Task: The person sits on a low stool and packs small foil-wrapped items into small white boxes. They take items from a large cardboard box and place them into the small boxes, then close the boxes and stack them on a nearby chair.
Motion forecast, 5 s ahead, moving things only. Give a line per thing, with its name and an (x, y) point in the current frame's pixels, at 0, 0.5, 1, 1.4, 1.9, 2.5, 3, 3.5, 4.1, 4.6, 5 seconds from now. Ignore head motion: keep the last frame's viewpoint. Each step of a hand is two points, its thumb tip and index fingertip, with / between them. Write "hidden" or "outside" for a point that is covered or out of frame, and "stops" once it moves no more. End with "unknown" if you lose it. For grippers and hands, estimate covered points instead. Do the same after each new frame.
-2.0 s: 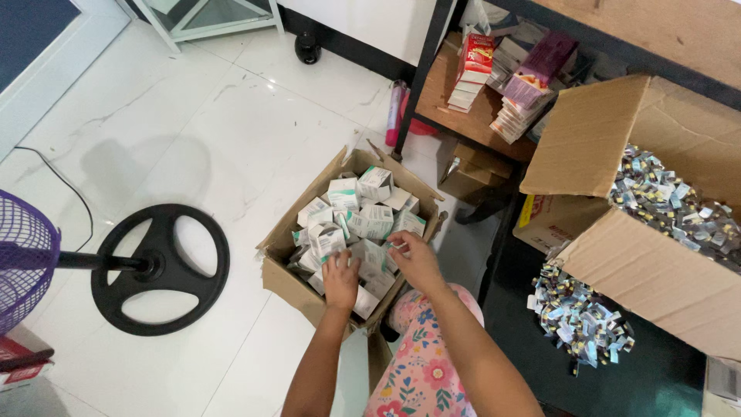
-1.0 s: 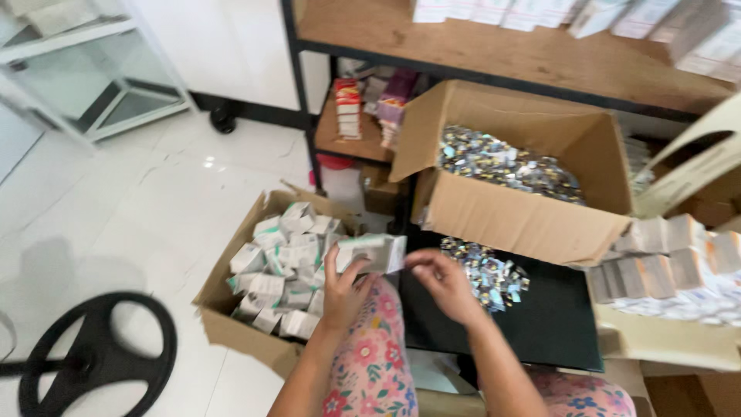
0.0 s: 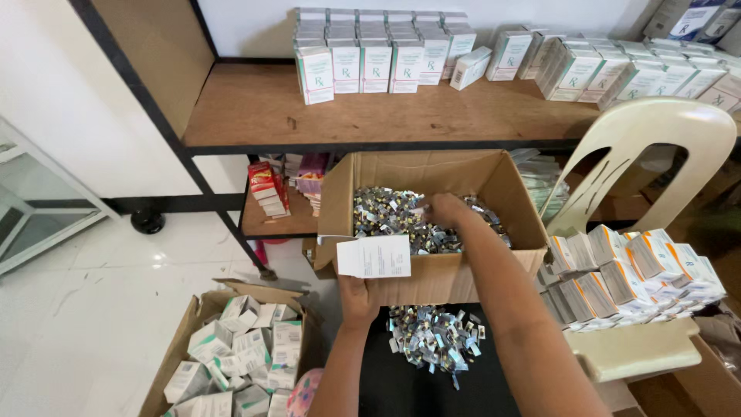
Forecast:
small white medicine box with green stripe: (376, 257) (376, 258) (374, 238) (389, 280) (409, 362) (402, 372) (398, 389) (467, 403) outside (556, 347) (530, 344)
folded white paper leaflet: (419, 212) (434, 182) (438, 203) (446, 240) (404, 335) outside outside hidden hidden hidden hidden
large cardboard box of foil-wrapped items: (431, 226) (424, 220) (434, 249) (434, 249) (434, 249) (434, 249) (434, 249) (434, 249) (434, 249) (429, 259) (419, 241)
left hand: (372, 266)/(364, 249) (371, 269)/(363, 249) (367, 267)/(362, 246) (390, 308)/(365, 304) (410, 405)/(372, 348) outside outside outside outside (439, 317)/(417, 284) (422, 302)/(406, 281)
right hand: (422, 218)/(419, 209) (448, 188)/(447, 178) (457, 212)/(453, 197) (468, 246)/(460, 227) (432, 334)/(417, 309) (430, 410)/(422, 389) outside outside outside (540, 378)/(539, 368) (538, 347)/(545, 331)

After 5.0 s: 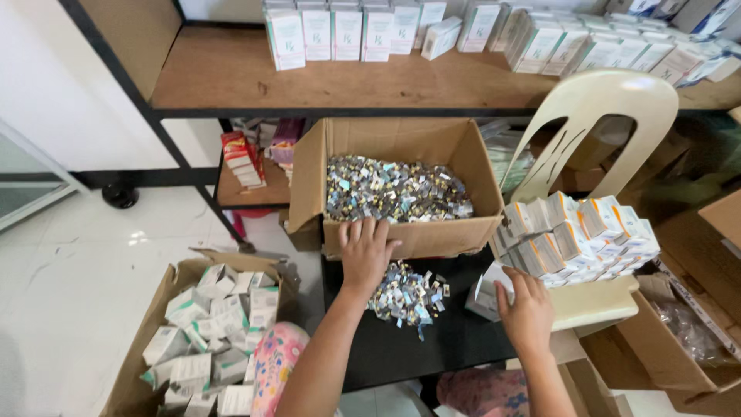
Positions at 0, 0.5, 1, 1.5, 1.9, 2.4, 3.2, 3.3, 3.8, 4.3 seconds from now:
small white medicine box with green stripe: (491, 293) (486, 270) stops
folded white paper leaflets: hidden hidden hidden hidden hidden hidden (367, 201) (371, 198) (463, 220) (465, 309)
large cardboard box of foil-wrapped items: (401, 188) (402, 170) stops
left hand: (400, 242)/(386, 223) (402, 232)/(389, 219) (403, 233)/(387, 221) (400, 235)/(386, 224) (397, 239)/(387, 228) (397, 242)/(388, 229) (399, 246)/(392, 234) (399, 246)/(392, 235) (405, 243)/(390, 234) (393, 215)/(381, 211)
right hand: (497, 285)/(504, 271) (399, 222)/(387, 222) (394, 214)/(390, 213) (337, 192)/(335, 194) (375, 216)/(368, 213) (348, 204)/(336, 204) (374, 175)/(370, 172) (371, 169)/(365, 165) (470, 199)/(468, 185) (466, 293)/(470, 269)

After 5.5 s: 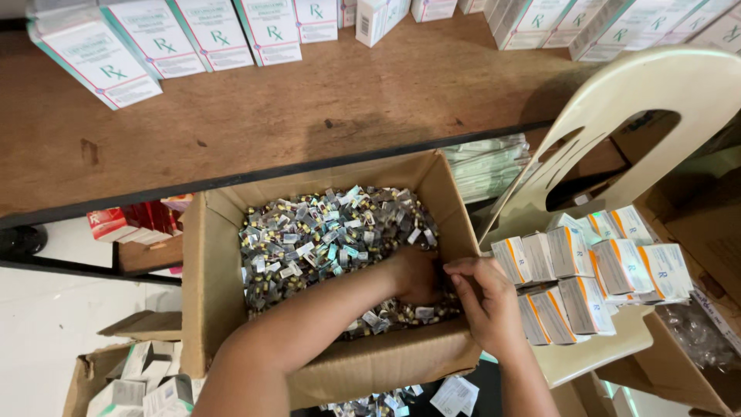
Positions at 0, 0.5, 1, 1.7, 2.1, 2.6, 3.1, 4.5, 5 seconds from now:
small white medicine box with green stripe: (476, 376) (476, 376) (476, 376) (476, 376) (476, 376) (509, 380) outside outside hidden
large cardboard box of foil-wrapped items: (336, 275) (344, 272) (341, 275) (352, 290) (337, 291) stops
left hand: (440, 295)/(432, 289) (356, 310)/(354, 283) (348, 308)/(360, 286) (396, 317)/(389, 299) outside outside outside outside (366, 402)/(365, 391)
right hand: (458, 278)/(452, 270) (460, 281)/(455, 273) (457, 282)/(452, 275) (470, 283)/(469, 277) (490, 415)/(493, 406) (479, 380)/(530, 354) outside outside (384, 414)/(386, 404)

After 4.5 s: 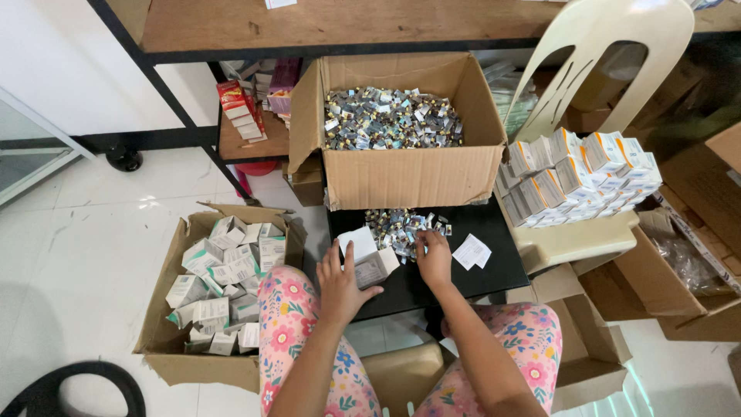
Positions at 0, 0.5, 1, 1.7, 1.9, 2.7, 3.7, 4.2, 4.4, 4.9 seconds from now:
left hand: (379, 290)/(350, 241) (409, 234)/(407, 231) (407, 227)/(409, 226) (409, 251)/(407, 253) (409, 245)/(407, 247) (372, 260)/(373, 251) (416, 280)/(417, 271) (373, 260)/(373, 255) (362, 259)/(362, 254) (415, 278)/(415, 270)
right hand: (416, 242)/(418, 236) (421, 239)/(424, 233) (419, 236)/(421, 228) (422, 258)/(427, 250) (422, 256)/(427, 248) (404, 260)/(407, 254) (440, 265)/(443, 259) (400, 266)/(401, 256) (424, 255)/(424, 250) (426, 270)/(423, 264)

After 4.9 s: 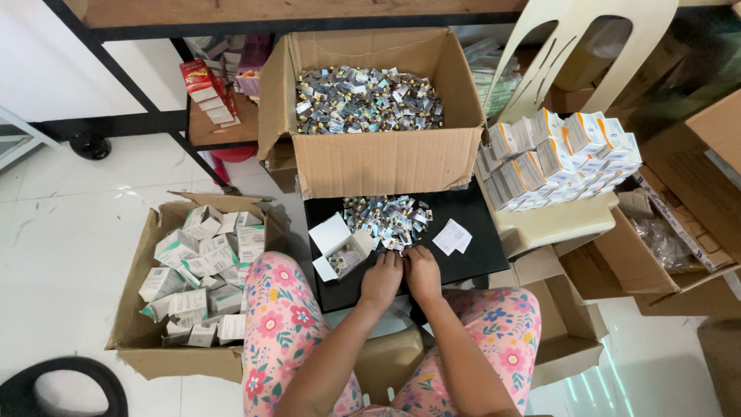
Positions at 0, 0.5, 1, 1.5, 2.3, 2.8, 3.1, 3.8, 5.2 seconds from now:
left hand: (395, 268)/(396, 259) (391, 269)/(391, 264) (393, 278)/(384, 276) (394, 268)/(394, 264) (397, 263)/(395, 243) (393, 263)/(395, 257) (355, 257)/(354, 244) (399, 266)/(398, 264) (404, 241)/(405, 235)
right hand: (407, 260)/(404, 254) (408, 259)/(408, 255) (399, 239)/(401, 232) (404, 252)/(407, 250) (407, 257)/(402, 246) (406, 248)/(408, 245) (390, 247)/(391, 239) (414, 242)/(417, 238) (406, 249)/(407, 242)

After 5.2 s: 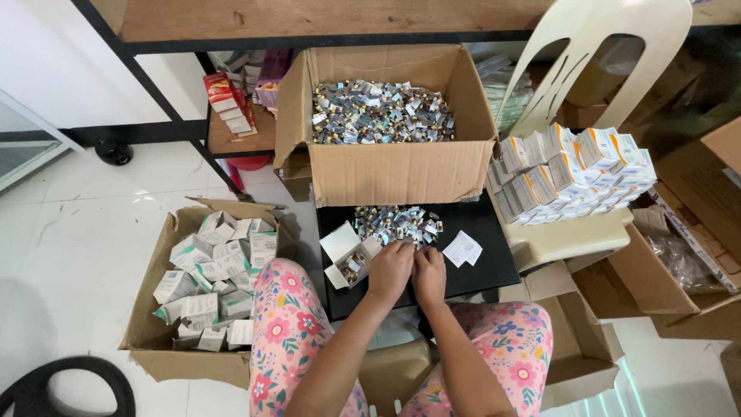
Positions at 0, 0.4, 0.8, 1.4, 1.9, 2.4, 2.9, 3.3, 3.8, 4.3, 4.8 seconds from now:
left hand: (411, 252)/(411, 246) (355, 255)/(352, 252) (395, 278)/(397, 263) (361, 264)/(361, 250) (395, 274)/(395, 256) (397, 273)/(403, 261) (379, 274)/(381, 264) (393, 281)/(393, 271) (365, 262)/(362, 247) (404, 266)/(404, 266) (353, 265)/(353, 246)
right hand: (413, 260)/(414, 254) (384, 260)/(387, 251) (413, 262)/(414, 251) (385, 263)/(386, 255) (404, 265)/(401, 252) (417, 252)/(421, 250) (404, 262)/(403, 251) (401, 272)/(397, 263) (397, 255)/(397, 248) (417, 261)/(419, 255) (384, 260)/(384, 254)

